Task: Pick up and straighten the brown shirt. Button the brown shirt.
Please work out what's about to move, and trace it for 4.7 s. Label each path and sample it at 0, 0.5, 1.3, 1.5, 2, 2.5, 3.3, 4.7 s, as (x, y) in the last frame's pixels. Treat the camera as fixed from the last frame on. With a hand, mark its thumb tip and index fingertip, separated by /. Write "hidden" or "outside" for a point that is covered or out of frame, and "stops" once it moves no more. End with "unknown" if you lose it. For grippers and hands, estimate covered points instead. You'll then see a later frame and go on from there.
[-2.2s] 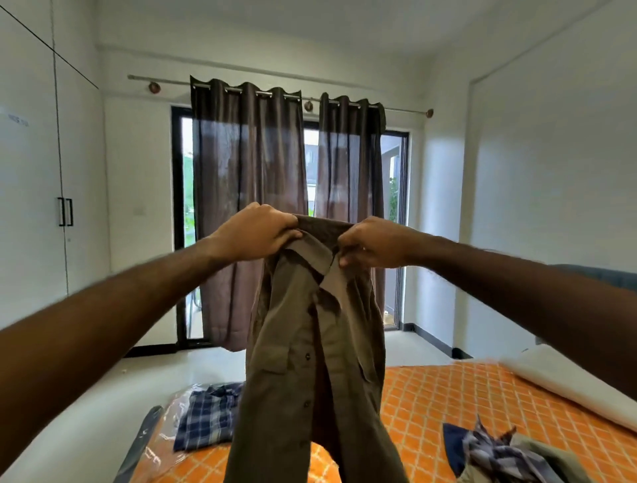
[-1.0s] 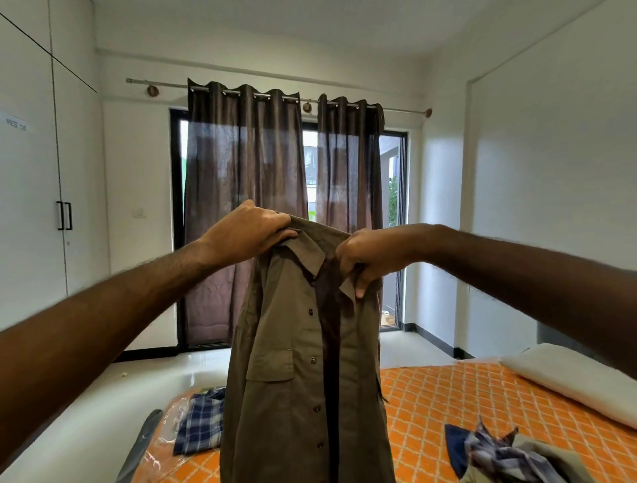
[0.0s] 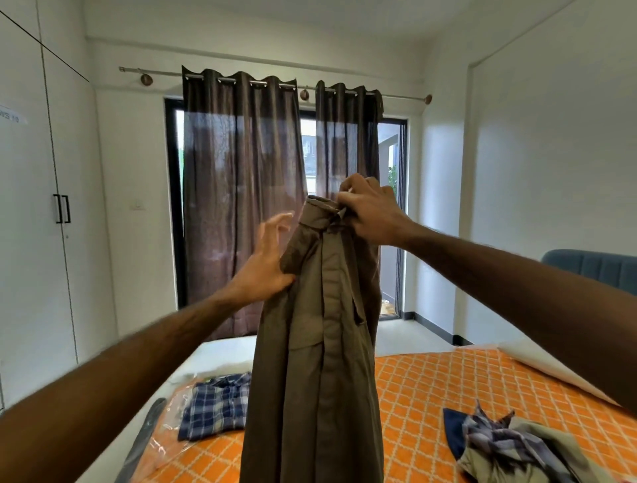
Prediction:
brown long-sleeved shirt: (317, 364) (346, 323) outside outside outside outside outside outside
left hand: (303, 273)/(296, 219) (271, 228)/(271, 237) (212, 381)/(210, 382) (195, 432)/(188, 426) (193, 414)/(191, 406) outside outside outside
right hand: (344, 216)/(338, 209) (429, 201)/(423, 193) (377, 305)/(371, 301) (347, 359)/(341, 356) (314, 377)/(312, 372) outside outside outside

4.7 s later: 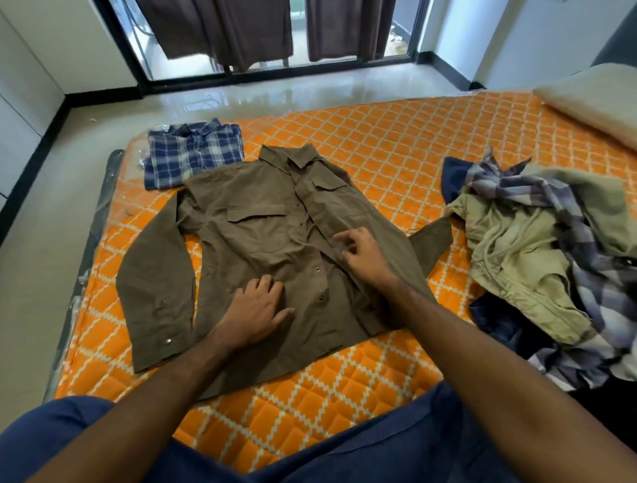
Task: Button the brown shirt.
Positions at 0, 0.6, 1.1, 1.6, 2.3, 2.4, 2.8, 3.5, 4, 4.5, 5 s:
brown long-sleeved shirt: (299, 257) (302, 255) (301, 257) (284, 253) (292, 241) (292, 238) (309, 233) (320, 241) (329, 247) (319, 273) (316, 264)
left hand: (294, 306)/(281, 284) (375, 326)/(360, 283) (335, 228)/(354, 242) (311, 282)/(297, 267) (373, 220)/(367, 209) (392, 221)/(377, 207) (390, 189)/(378, 195) (378, 240)/(377, 228) (308, 376)/(313, 341) (268, 404)/(265, 393) (333, 261)/(331, 251)
right hand: (349, 255)/(337, 240) (426, 231)/(435, 241) (375, 263)/(370, 278) (392, 253)/(388, 250) (362, 272)/(369, 266) (356, 290)/(359, 271) (386, 262)/(385, 261) (446, 272)/(453, 272) (385, 341)/(378, 306) (369, 373)/(356, 370) (348, 276)/(359, 270)

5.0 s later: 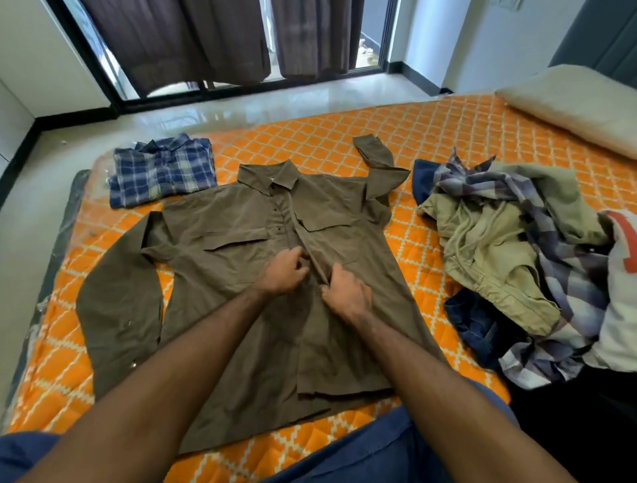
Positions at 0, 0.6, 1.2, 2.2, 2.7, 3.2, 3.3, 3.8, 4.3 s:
left hand: (306, 270)/(305, 260) (330, 251)/(310, 248) (315, 285)/(312, 291) (309, 349)/(292, 333) (318, 344)/(295, 312) (295, 349)/(287, 328) (291, 347)/(283, 332) (288, 346)/(289, 347) (293, 349)/(294, 349)
right hand: (322, 284)/(333, 276) (330, 280)/(340, 291) (326, 322)/(326, 310) (324, 340)/(323, 323) (325, 338)/(327, 328) (316, 341)/(324, 338) (314, 343)/(323, 338) (302, 348)/(305, 346) (301, 350)/(298, 351)

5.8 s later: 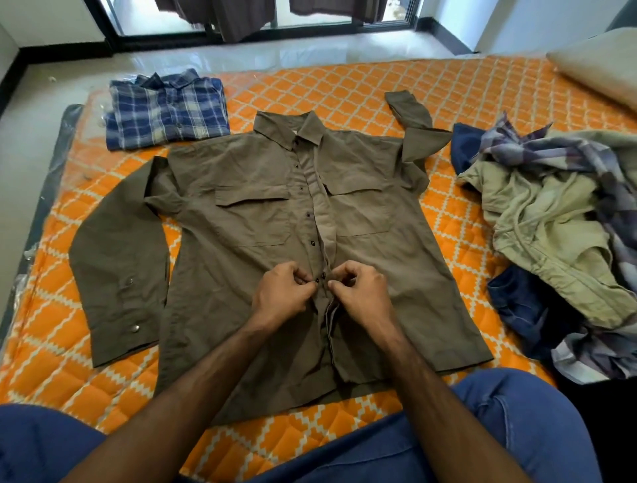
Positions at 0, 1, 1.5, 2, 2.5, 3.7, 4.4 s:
left hand: (315, 282)/(309, 283) (318, 283)/(316, 282) (289, 241)/(304, 233) (322, 248)/(297, 240) (309, 243)/(307, 244) (292, 218)/(302, 211) (315, 216)/(295, 211)
right hand: (331, 282)/(330, 279) (324, 283)/(322, 279) (306, 256)/(320, 236) (332, 243)/(331, 239) (328, 242)/(321, 237) (312, 214)/(322, 201) (322, 215)/(323, 214)

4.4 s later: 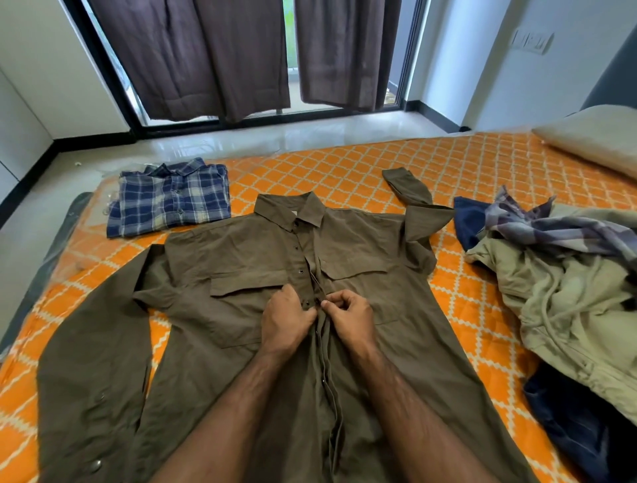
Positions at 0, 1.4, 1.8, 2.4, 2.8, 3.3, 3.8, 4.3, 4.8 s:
brown long-sleeved shirt: (309, 334) (309, 336) (305, 333) (305, 332) (303, 332) (303, 332) (303, 331) (301, 331) (292, 361)
left hand: (316, 304)/(295, 298) (305, 308)/(306, 314) (291, 287)/(297, 295) (313, 275)/(278, 262) (303, 273)/(285, 275) (293, 277)/(292, 277) (294, 281)/(292, 277) (294, 303)/(288, 280) (224, 426)/(235, 389)
right hand: (323, 302)/(324, 302) (303, 313)/(303, 308) (311, 280)/(311, 278) (323, 273)/(331, 267) (314, 271)/(319, 269) (305, 273)/(305, 272) (299, 278)/(299, 276) (307, 299)/(304, 287) outside/(294, 427)

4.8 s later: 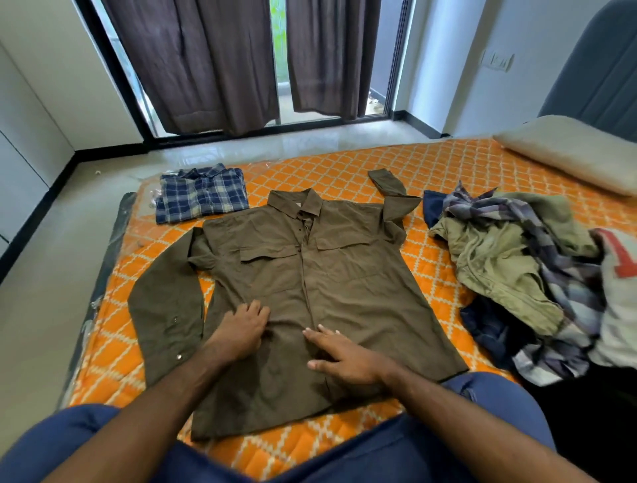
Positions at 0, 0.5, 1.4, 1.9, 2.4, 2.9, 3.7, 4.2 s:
brown long-sleeved shirt: (304, 291) (308, 296) (306, 303) (306, 306) (308, 312) (310, 332) (306, 323) (304, 322)
left hand: (260, 334)/(265, 314) (300, 395)/(307, 367) (244, 372)/(251, 375) (235, 385)/(277, 361) (241, 403)/(283, 381) (274, 356)/(290, 362) (299, 247)/(292, 246) (304, 257)/(287, 248)
right hand: (307, 363)/(306, 331) (356, 424)/(336, 358) (373, 345)/(354, 356) (397, 360)/(353, 361) (409, 349)/(392, 361) (375, 352)/(360, 358) (320, 259)/(319, 258) (310, 252)/(313, 252)

